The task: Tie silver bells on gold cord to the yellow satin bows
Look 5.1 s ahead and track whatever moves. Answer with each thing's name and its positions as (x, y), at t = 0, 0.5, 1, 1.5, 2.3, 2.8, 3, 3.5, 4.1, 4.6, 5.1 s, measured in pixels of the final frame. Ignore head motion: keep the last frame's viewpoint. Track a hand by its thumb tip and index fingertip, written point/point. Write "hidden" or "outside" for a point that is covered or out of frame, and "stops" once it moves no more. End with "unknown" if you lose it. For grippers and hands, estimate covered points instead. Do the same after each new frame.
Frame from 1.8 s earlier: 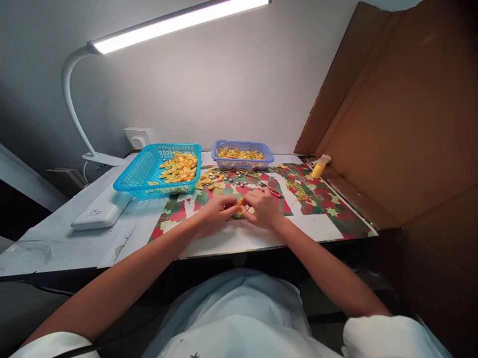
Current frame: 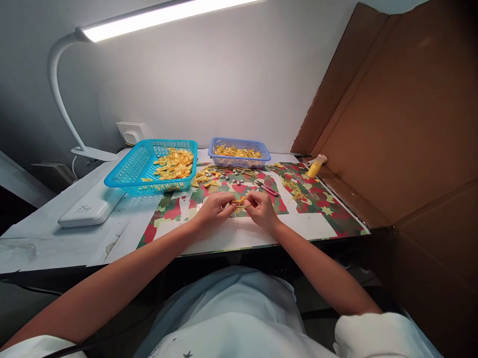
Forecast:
yellow satin bow with bell and gold cord: (239, 203) (237, 204) (235, 207) (234, 210) (229, 208) (232, 209) (234, 209) (236, 213) (235, 215) stops
pink thread snips: (267, 188) (267, 188) (267, 188) (267, 188) (267, 188) (267, 188) (267, 188) (267, 188) (260, 186) (254, 201) (248, 210)
left hand: (238, 202)/(231, 212) (236, 204)/(230, 213) (236, 208)/(229, 217) (237, 207)/(234, 216) (232, 208)/(225, 213) (234, 207)/(227, 204) (236, 207)/(234, 209) (239, 217)/(243, 211) stops
right hand: (244, 202)/(252, 208) (252, 200)/(247, 199) (236, 201)/(238, 203) (239, 210)/(238, 209) (247, 204)/(247, 206) (256, 207)/(255, 211) (257, 208)/(257, 212) (260, 207)/(260, 211) (260, 190)/(266, 190) (259, 202)/(260, 200) (253, 210)/(258, 210)

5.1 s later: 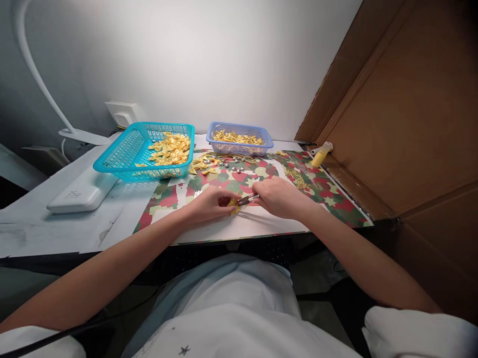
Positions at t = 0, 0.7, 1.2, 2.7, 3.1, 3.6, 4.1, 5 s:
yellow satin bow with bell and gold cord: (234, 206) (234, 205) (234, 205) (230, 174) (234, 176) stops
pink thread snips: (247, 199) (245, 200) (245, 199) (272, 182) stops
left hand: (237, 207)/(243, 200) (237, 207)/(244, 203) (237, 208)/(244, 203) (228, 173)/(220, 183) (227, 175)/(220, 185) (227, 176)/(224, 184) (227, 177)/(223, 185) (232, 178)/(227, 187)
right hand: (253, 199)/(258, 199) (249, 200)/(256, 200) (250, 198)/(255, 200) (230, 183)/(237, 181) (237, 176)/(239, 182) (235, 182)/(235, 181) (237, 182)/(240, 187) (236, 182)/(242, 187)

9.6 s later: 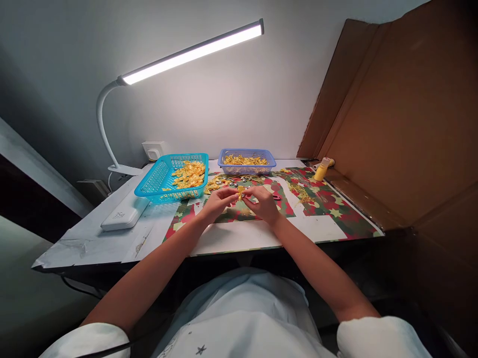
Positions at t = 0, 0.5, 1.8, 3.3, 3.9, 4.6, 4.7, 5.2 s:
pink thread snips: (276, 197) (276, 197) (276, 197) (257, 188) (241, 196) (243, 192) stops
right hand: (243, 197)/(241, 196) (242, 197)/(245, 191) (244, 198)/(244, 192) (257, 190)/(260, 193) (243, 199)/(246, 200) (244, 194)/(246, 195) stops

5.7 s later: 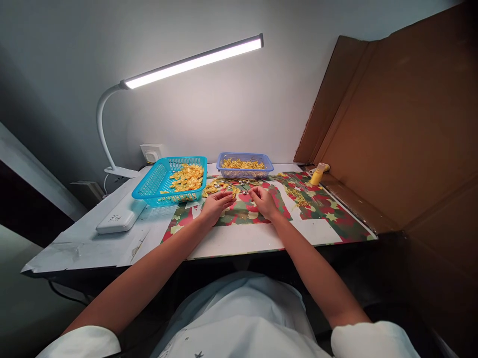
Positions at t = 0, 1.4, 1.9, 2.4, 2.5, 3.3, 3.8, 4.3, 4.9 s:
pink thread snips: (250, 192) hidden hidden (267, 198) stops
left hand: (236, 196)/(232, 193) (231, 198)/(228, 193) (228, 199)/(229, 200) (230, 201)/(231, 203) (230, 202)/(231, 203) (246, 206)/(246, 207) (245, 204)/(242, 207) unknown
right hand: (249, 191)/(250, 195) (237, 173)/(239, 167) (262, 196)/(264, 197) (256, 224)/(258, 225) (255, 223)/(258, 226) (239, 197)/(245, 202) (237, 192)/(244, 194) (246, 187)/(252, 183) (260, 186)/(261, 185)

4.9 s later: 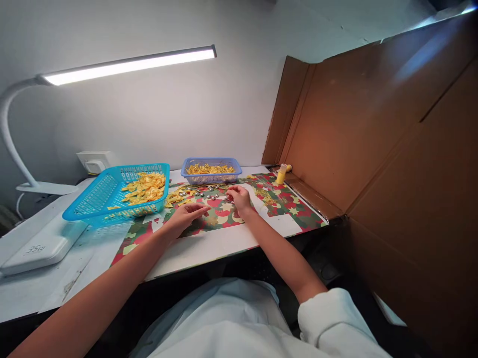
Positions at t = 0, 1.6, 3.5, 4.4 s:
yellow thread spool: (281, 175) (281, 175) (230, 203) (229, 205)
left hand: (210, 208)/(209, 211) (227, 192)/(227, 194) (237, 192)/(234, 201) (235, 196)/(234, 198)
right hand: (228, 190)/(229, 190) (226, 217)/(224, 214) (327, 198)/(324, 199) (336, 201)/(334, 197)

